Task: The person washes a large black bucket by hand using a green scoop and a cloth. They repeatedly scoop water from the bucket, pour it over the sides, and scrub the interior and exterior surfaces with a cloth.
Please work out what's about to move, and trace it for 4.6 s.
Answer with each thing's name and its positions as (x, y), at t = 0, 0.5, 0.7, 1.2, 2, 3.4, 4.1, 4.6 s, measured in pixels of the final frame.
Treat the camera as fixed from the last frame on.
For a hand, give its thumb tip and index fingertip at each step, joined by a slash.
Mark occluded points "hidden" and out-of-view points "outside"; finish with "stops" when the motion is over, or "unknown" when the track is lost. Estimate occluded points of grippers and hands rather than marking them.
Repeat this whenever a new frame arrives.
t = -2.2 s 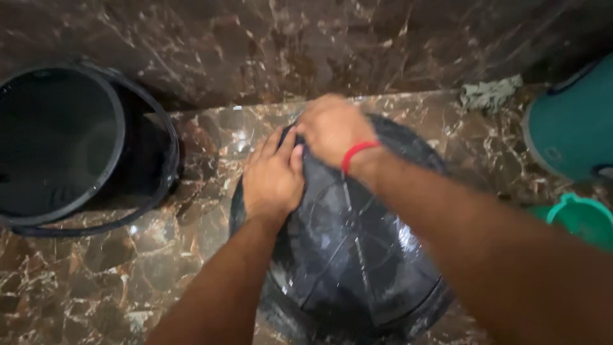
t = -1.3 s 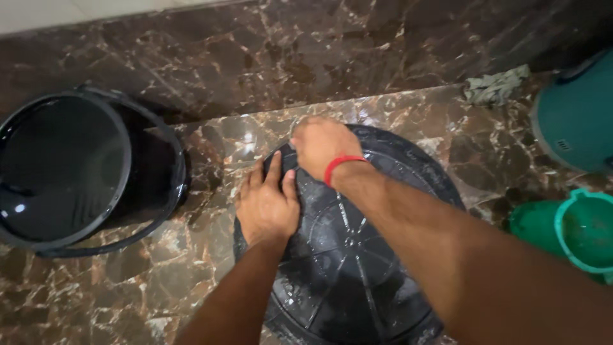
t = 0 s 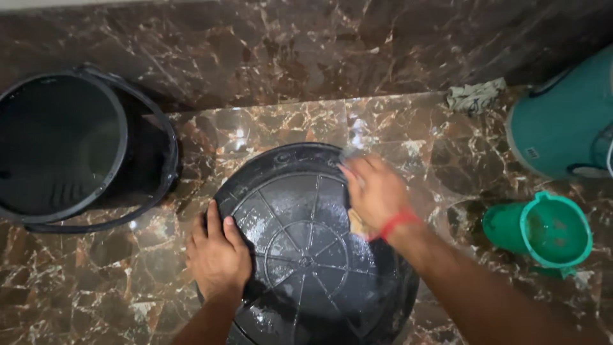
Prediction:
large black plastic tub: (306, 254) (309, 242) (310, 245) (316, 237) (375, 221) (361, 221) (379, 238) (377, 246)
pink and yellow scrubbing cloth: (358, 211) (411, 240) (410, 233) (408, 192) (322, 184) (445, 167) (400, 155) (383, 169)
left hand: (232, 221)/(211, 202) (329, 177)/(310, 134) (331, 180)/(311, 140) (311, 170)/(288, 139) (319, 229)/(281, 203) (319, 210)/(278, 190) (351, 202)/(322, 163) (365, 177)/(344, 138)
right hand: (350, 174)/(351, 167) (399, 228)/(441, 219) (394, 220)/(430, 211) (387, 192)/(407, 175) (267, 189)/(272, 186) (440, 152)/(438, 155) (405, 159)/(393, 153) (385, 160)/(376, 148)

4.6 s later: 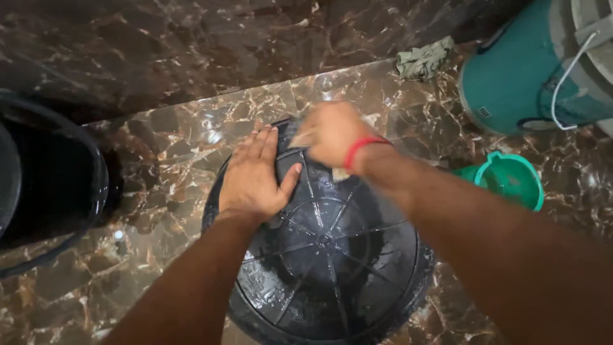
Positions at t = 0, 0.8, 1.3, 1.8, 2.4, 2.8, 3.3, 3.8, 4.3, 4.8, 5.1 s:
large black plastic tub: (321, 235) (318, 228) (308, 220) (311, 228) (309, 226) (310, 228) (313, 225) (321, 232) (316, 232) (305, 215) (321, 213)
pink and yellow scrubbing cloth: (321, 153) (294, 138) (292, 136) (312, 129) (309, 128) (320, 125) (320, 134) (376, 139) (405, 158) (345, 115) (336, 109)
left hand: (298, 165)/(272, 127) (301, 167)/(251, 131) (298, 167)/(246, 132) (293, 162)/(243, 127) (296, 170)/(245, 133) (295, 170)/(245, 134) (292, 169)/(244, 134) (299, 168)/(272, 130) (297, 165)/(268, 127) (244, 170)/(206, 145) (261, 193)/(213, 178)
right hand: (321, 144)/(311, 132) (290, 134)/(286, 134) (293, 137)/(281, 134) (285, 129)/(277, 126) (290, 131)/(282, 132) (296, 126)/(286, 126) (321, 132)/(316, 127) (375, 152)/(386, 131) (400, 167)/(421, 153) (345, 125)/(358, 113) (341, 118)/(348, 104)

